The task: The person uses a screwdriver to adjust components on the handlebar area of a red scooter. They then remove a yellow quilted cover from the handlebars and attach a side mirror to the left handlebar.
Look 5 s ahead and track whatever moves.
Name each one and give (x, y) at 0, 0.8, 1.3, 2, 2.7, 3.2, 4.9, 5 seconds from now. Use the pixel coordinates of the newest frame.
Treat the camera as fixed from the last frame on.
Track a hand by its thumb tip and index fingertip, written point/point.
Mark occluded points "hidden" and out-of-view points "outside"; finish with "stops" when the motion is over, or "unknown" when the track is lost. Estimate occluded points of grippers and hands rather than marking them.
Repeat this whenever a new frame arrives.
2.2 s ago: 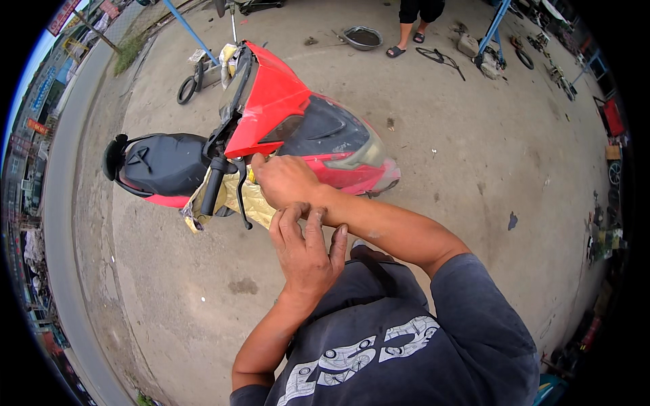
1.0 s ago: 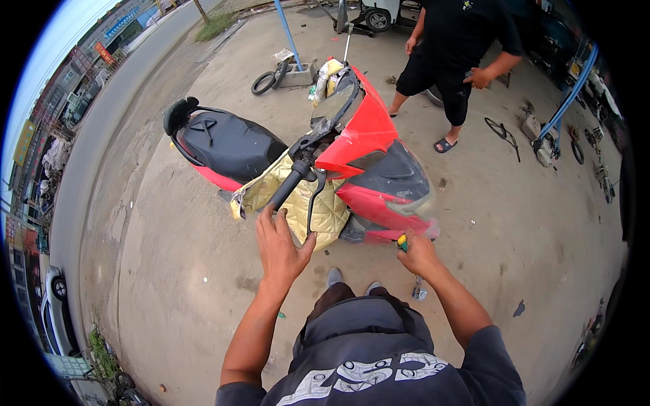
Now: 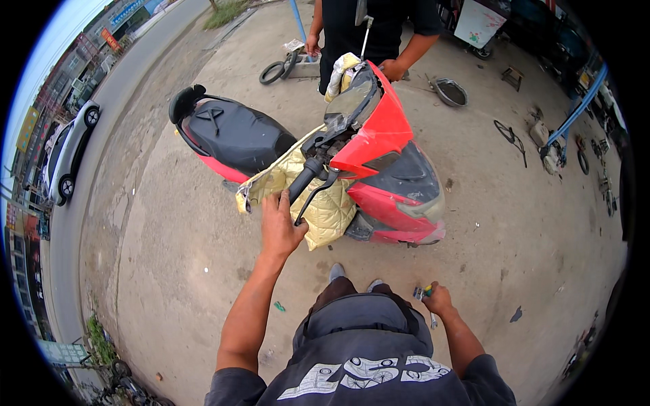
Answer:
black brake lever: (312, 198) (316, 192) (326, 196) (322, 196) stops
left hand: (302, 221)/(286, 190) (304, 213)/(287, 187) (320, 220)/(287, 185) (313, 219)/(285, 185) (309, 214)/(287, 188) (304, 209)/(288, 190) (311, 211)/(290, 189) (312, 212)/(290, 188)

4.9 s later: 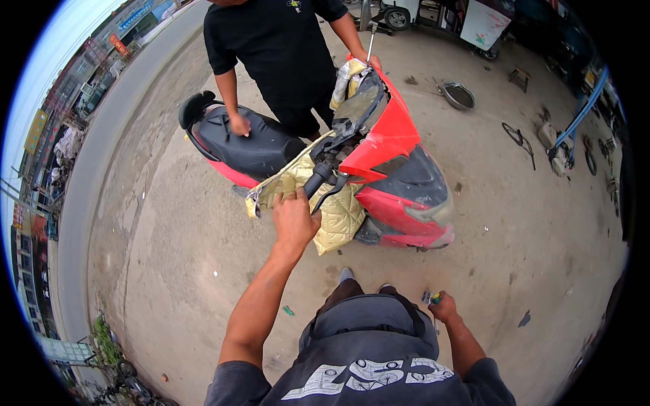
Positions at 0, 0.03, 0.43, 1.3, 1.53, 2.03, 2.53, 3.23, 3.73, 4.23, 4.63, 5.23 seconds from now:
yellow-green screwdriver bunched with a wrench: (435, 299) (435, 299) (435, 299) (423, 299) (417, 304) (416, 302) (425, 278) (390, 311) (346, 340) (378, 320) (366, 327) (363, 330)
red scooter's handlebar assembly: (364, 122) (363, 122) (362, 122) (364, 123) (361, 124) (360, 125) (362, 123) (363, 132) (372, 138) (364, 132) stops
black brake lever: (326, 196) (326, 197) (333, 198) (333, 200) (332, 197) (337, 203) (338, 205) (343, 214) (339, 220) (339, 218) (332, 219) (325, 217)
left hand: (319, 215)/(299, 193) (321, 216)/(298, 192) (327, 217)/(300, 190) (325, 217)/(305, 192) (323, 216)/(306, 196) (331, 223)/(308, 189) (328, 221)/(304, 191) (318, 205)/(347, 224) (323, 225)/(339, 230) (320, 214)/(343, 224) (317, 214)/(335, 222) (315, 212)/(333, 219)
right hand: (431, 305)/(438, 298) (430, 305)/(438, 298) (430, 305)/(438, 297) (417, 307)/(426, 299) (411, 310)/(421, 304) (411, 308)/(420, 303) (419, 284)/(428, 278) (381, 312)/(390, 315) (336, 337)/(342, 342) (367, 319)/(375, 324) (356, 325)/(363, 330) (354, 328)/(360, 332)

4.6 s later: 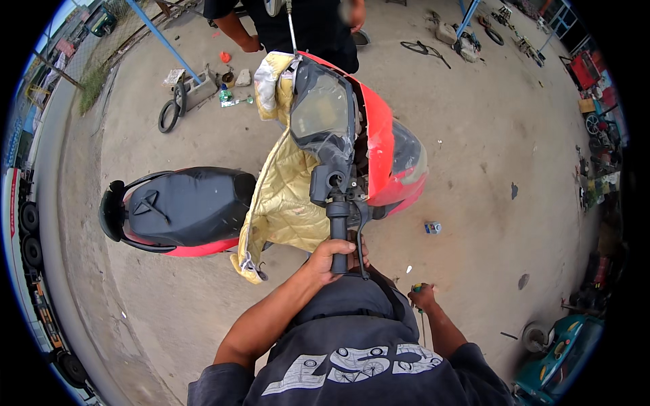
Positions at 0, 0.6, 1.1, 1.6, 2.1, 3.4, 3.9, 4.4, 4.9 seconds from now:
yellow-green screwdriver bunched with a wrench: (416, 289) (414, 293) (403, 307) (408, 321) (402, 318) (389, 327) hidden hidden hidden
red scooter's handlebar assembly: (335, 132) (333, 134) (339, 130) (355, 133) (360, 128) (353, 136) stops
black brake lever: (361, 242) (358, 244) (363, 233) (344, 237) (350, 233) (351, 235) (349, 241) (350, 234) (347, 240)
left hand: (346, 248)/(362, 241) (343, 249)/(359, 240) (359, 251)/(384, 240) (381, 257)/(388, 253) (385, 258)/(401, 249) (379, 253)/(396, 242) (379, 253)/(391, 246) (373, 253)/(397, 238) (379, 252)/(392, 244)
right hand: (409, 294)/(415, 293) (407, 297)/(413, 296) (394, 310)/(401, 312) (398, 322)/(405, 325) (391, 317)/(400, 320) (373, 327)/(383, 328) stops

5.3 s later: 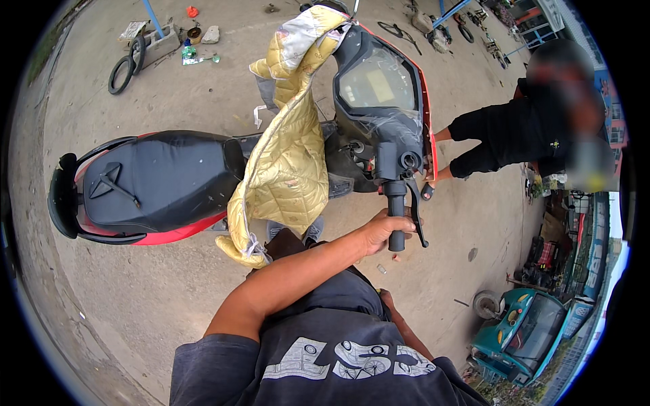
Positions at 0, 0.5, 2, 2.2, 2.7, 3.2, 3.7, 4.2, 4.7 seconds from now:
yellow-green screwdriver bunched with a wrench: hidden hidden (414, 249) (418, 246) (413, 228) (402, 216) (399, 216) (394, 238) (390, 241)
black brake lever: (416, 213) (418, 211) (417, 200) stops
left hand: (413, 226)/(417, 217) (406, 215)/(413, 213) (369, 180)/(373, 182) (376, 181)/(379, 183) (377, 170)/(382, 174) (361, 158)/(379, 160) (357, 152)/(375, 157) (358, 164)/(372, 170) (359, 164)/(372, 170)
right hand: (367, 295)/(373, 295) (367, 293)/(373, 292) (392, 253)/(405, 247) (394, 254)/(409, 246) (394, 240)/(402, 232) (392, 235)/(390, 224) (390, 237)/(386, 222) (386, 254)/(392, 233) (382, 257)/(391, 236)

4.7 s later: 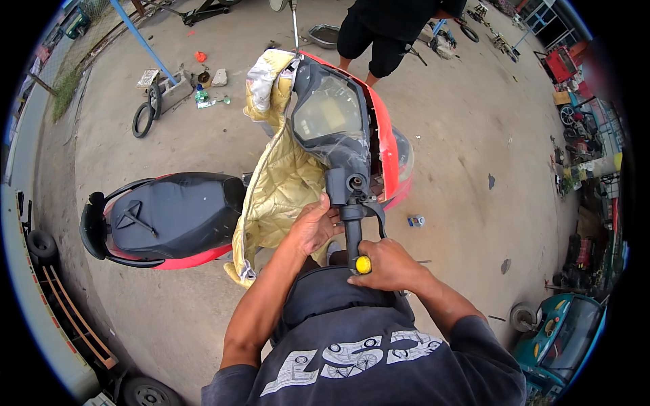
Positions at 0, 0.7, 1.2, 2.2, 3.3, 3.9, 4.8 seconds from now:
yellow-green screwdriver bunched with a wrench: (363, 265) (368, 263) (377, 259) (380, 269) (386, 258) (384, 253) (384, 234)
yellow quilted cover: (279, 188) (279, 188) (279, 188) (279, 188) (278, 206) (281, 203) (282, 241)
left hand: (322, 193)/(346, 195) (332, 190)/(351, 198) (319, 196)/(332, 202) (153, 228)/(148, 234) (267, 278)/(271, 283) (248, 264)/(252, 261) (285, 256)/(290, 253)
right hand: (352, 281)/(365, 260) (354, 280)/(369, 260) (361, 278)/(373, 259) (359, 284)/(380, 269) (365, 277)/(383, 261) (373, 271)/(377, 257) (371, 255)/(360, 247)

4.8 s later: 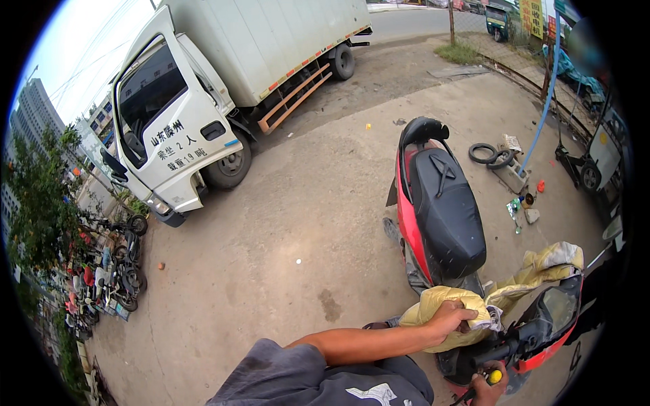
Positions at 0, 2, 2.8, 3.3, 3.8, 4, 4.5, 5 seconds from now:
yellow-green screwdriver bunched with a wrench: (494, 378) (499, 381) (505, 376) (513, 370) (522, 360) (538, 361) (531, 359) (530, 361)
yellow quilted cover: (462, 310) (486, 330) (484, 331) (477, 341) (475, 337) (485, 336) (491, 337) (490, 343)
left hand: (476, 312)/(474, 315) (483, 358)/(490, 348) (475, 364)/(480, 359) (510, 340)/(519, 328) (500, 345)/(509, 340) (523, 333)/(536, 328) (526, 332)/(535, 325) (518, 345)/(529, 340)
right hand: (474, 375)/(482, 365) (503, 365)/(502, 367) (508, 359)/(508, 362) (506, 358)/(509, 357) (511, 354)/(515, 351) (530, 351)/(530, 353) (527, 354)/(534, 357) (525, 357)/(531, 360)

